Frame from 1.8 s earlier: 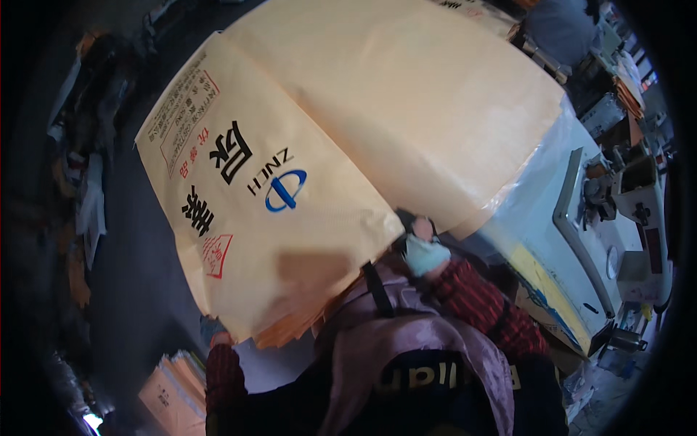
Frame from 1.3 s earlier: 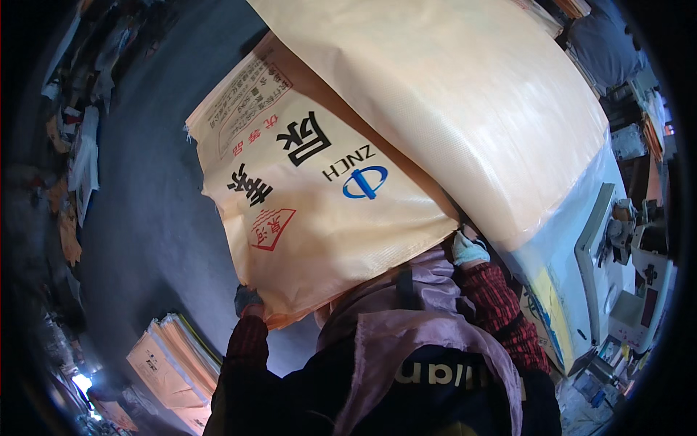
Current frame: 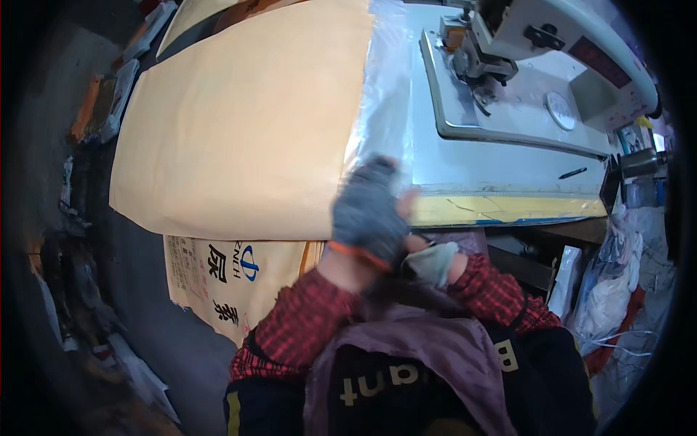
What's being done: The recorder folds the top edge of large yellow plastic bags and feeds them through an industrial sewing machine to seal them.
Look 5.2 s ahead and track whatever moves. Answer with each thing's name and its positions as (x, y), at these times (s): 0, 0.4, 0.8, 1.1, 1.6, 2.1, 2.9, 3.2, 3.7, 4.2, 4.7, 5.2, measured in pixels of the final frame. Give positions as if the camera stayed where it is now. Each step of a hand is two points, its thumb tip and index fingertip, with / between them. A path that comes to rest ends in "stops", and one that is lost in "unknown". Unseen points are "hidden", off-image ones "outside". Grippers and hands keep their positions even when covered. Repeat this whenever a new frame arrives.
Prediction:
yellow woven bag with plastic liner: (251, 136) (256, 125) (241, 106) (233, 118) (233, 150) (213, 154) (194, 186) (223, 177) (173, 227) (177, 244) (209, 177) (276, 117)
left hand: (400, 208)/(397, 183) (354, 160)/(350, 169) (233, 123)/(242, 135) (251, 187)/(246, 201) (157, 253)/(158, 251) (182, 298)/(177, 284) (168, 276)/(176, 258) (175, 288)/(182, 275) (151, 333)/(154, 310) (149, 333)/(148, 316) (109, 293)/(119, 281) outside
right hand: (394, 260)/(385, 248) (397, 150)/(394, 154) (387, 183)/(390, 182) (288, 277)/(293, 262) (424, 68)/(441, 53) (368, 27)/(361, 14) (349, 187)/(344, 179) (445, 178)/(443, 176) (375, 180)/(364, 175) (397, 194)/(386, 189) (417, 201)/(408, 192) (439, 254)/(438, 264)

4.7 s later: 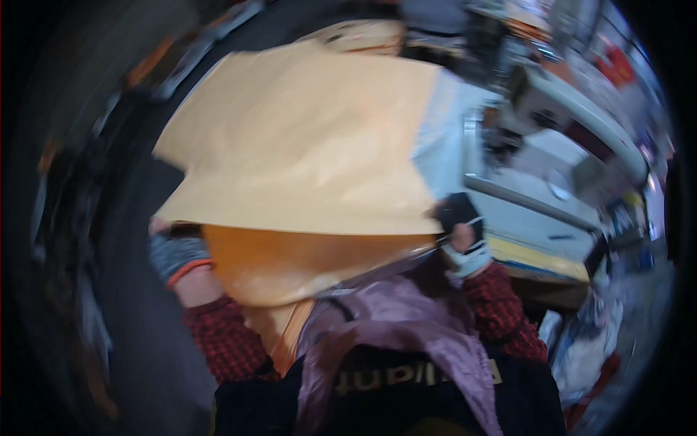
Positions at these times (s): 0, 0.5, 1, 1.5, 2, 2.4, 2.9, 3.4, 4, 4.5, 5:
yellow woven bag with plastic liner: (300, 153) (356, 134) (373, 150) (379, 136) (387, 162) (419, 150) (456, 114) (459, 111) (429, 116) (437, 103) (415, 139)
left hand: (150, 208)/(166, 203) (445, 72)/(427, 67) (476, 147)/(465, 136) (356, 199)/(345, 189) (444, 298)/(445, 285) (422, 258)/(426, 249) (473, 216)/(478, 207) (448, 173)/(446, 175) (452, 248)/(446, 243) (473, 202)/(477, 188) (455, 290)/(451, 289)
right hand: (441, 220)/(436, 213) (445, 276)/(441, 289) (457, 277)/(458, 264) (460, 201)/(465, 177) (457, 204)/(457, 207) (465, 231)/(476, 201) (476, 183)/(485, 168) (467, 196)/(482, 171) (460, 186)/(475, 168) (454, 232)/(452, 231) (460, 187)/(465, 176)

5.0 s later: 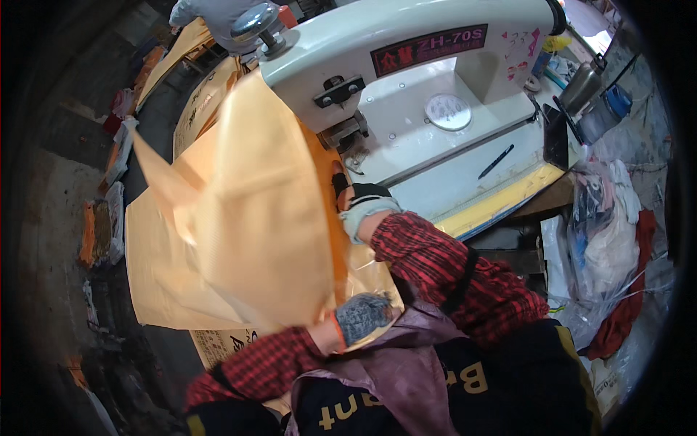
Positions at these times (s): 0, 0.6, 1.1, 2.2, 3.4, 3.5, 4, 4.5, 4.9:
yellow woven bag with plastic liner: (261, 213) (260, 230) (257, 242) (236, 209) (221, 270) (212, 284) (188, 309) (200, 307) (222, 378)
left hand: (395, 321)/(395, 316) (341, 298)/(330, 285) (359, 272)/(348, 267) (179, 177)/(173, 179) (191, 356)/(197, 349) (205, 368)/(207, 353) (263, 388)/(268, 387) (304, 405)/(298, 405) outside
right hand: (344, 209)/(346, 188) (389, 310)/(374, 303) (397, 316)/(384, 310) (390, 294)/(396, 292) (349, 324)/(346, 312) (329, 260)/(321, 245) (302, 180)/(294, 174) (330, 259)/(335, 248) (269, 330)/(283, 328)

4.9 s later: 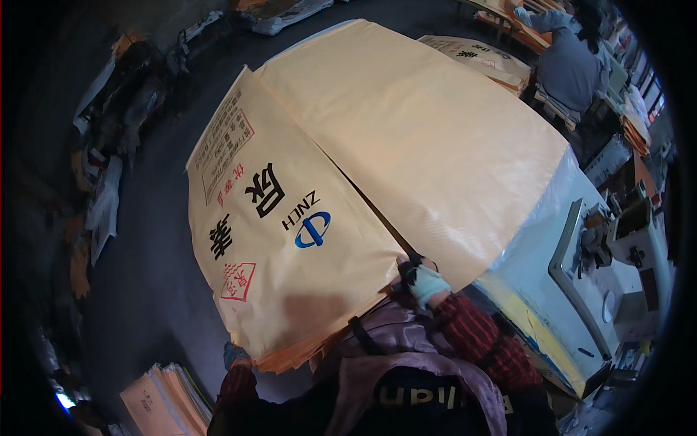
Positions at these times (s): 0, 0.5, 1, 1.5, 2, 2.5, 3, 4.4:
yellow woven bag with plastic liner: (278, 223) (272, 234) (564, 375) stops
yellow woven bag with plastic liner: (425, 142) (425, 142) (425, 142) (426, 130) (435, 127) (407, 170) (410, 172) (336, 178)
left hand: (237, 345)/(235, 346) (242, 351)/(240, 352) (457, 211)/(460, 190) (495, 197)/(489, 205) (477, 150)/(472, 164) (373, 251)/(358, 242) (325, 166)/(317, 176) (226, 264)/(229, 231)
right hand: (401, 261)/(403, 270) (399, 264)/(407, 259) (401, 295)/(400, 286) (531, 249)/(531, 243) (520, 262)/(519, 257) (443, 255)/(443, 255) (551, 246)/(555, 234) (490, 280)/(486, 269)

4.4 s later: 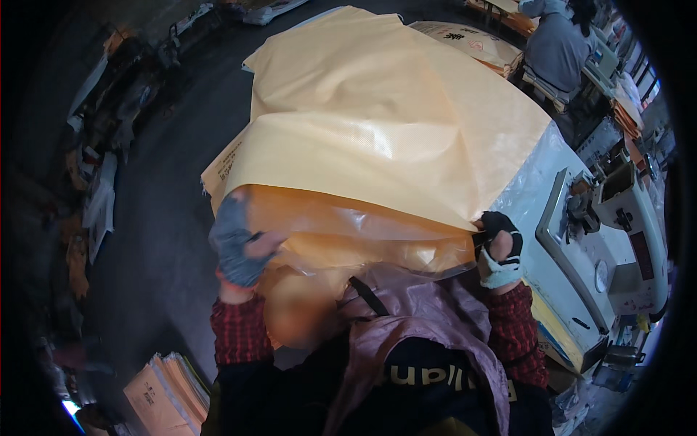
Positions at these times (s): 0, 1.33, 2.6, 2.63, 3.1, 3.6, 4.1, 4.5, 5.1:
yellow woven bag with plastic liner: (348, 147) (430, 149) (444, 148) (444, 148) (455, 150) (499, 161) (520, 157) (485, 155) (488, 147)
left hand: (263, 211)/(260, 186) (544, 180)/(538, 174) (496, 301)/(495, 292) (496, 296)/(496, 288) (469, 301)/(455, 280) (539, 240)/(548, 233) (566, 270)/(566, 267) (517, 309)/(514, 307) (518, 300)/(518, 301)
right hand: (489, 232)/(484, 221) (472, 328)/(481, 311) (519, 241)/(519, 242) (520, 242)/(519, 243) (528, 259)/(547, 240) (528, 262)/(544, 245) (544, 237)/(550, 232) (523, 255)/(528, 251) (514, 258)/(518, 253)

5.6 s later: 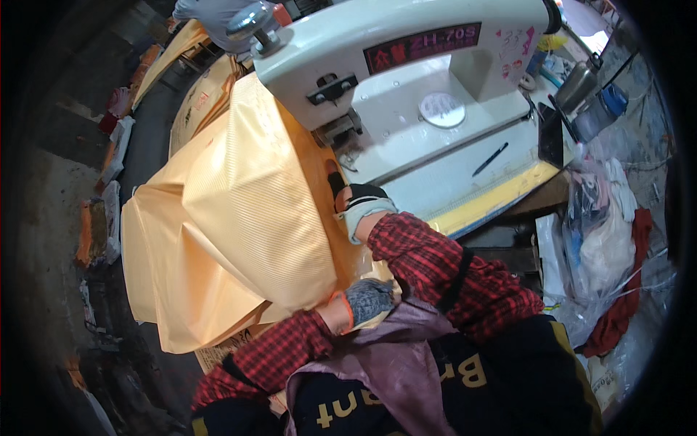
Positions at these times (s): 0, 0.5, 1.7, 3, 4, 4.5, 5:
yellow woven bag with plastic liner: (245, 218) (250, 224) (252, 216) (207, 214) (214, 279) (219, 299) (226, 288)
left hand: (387, 306)/(386, 302) (341, 287)/(323, 273) (397, 331)/(391, 322) (155, 232)/(175, 225) (174, 349)/(177, 345) (236, 376)/(238, 372) (276, 387)/(276, 379)
right hand: (345, 202)/(347, 186) (382, 306)/(383, 292) (366, 272)/(377, 264) (327, 210)/(324, 186) (324, 324)/(325, 315) (292, 219)/(282, 214) (383, 236)/(376, 222)

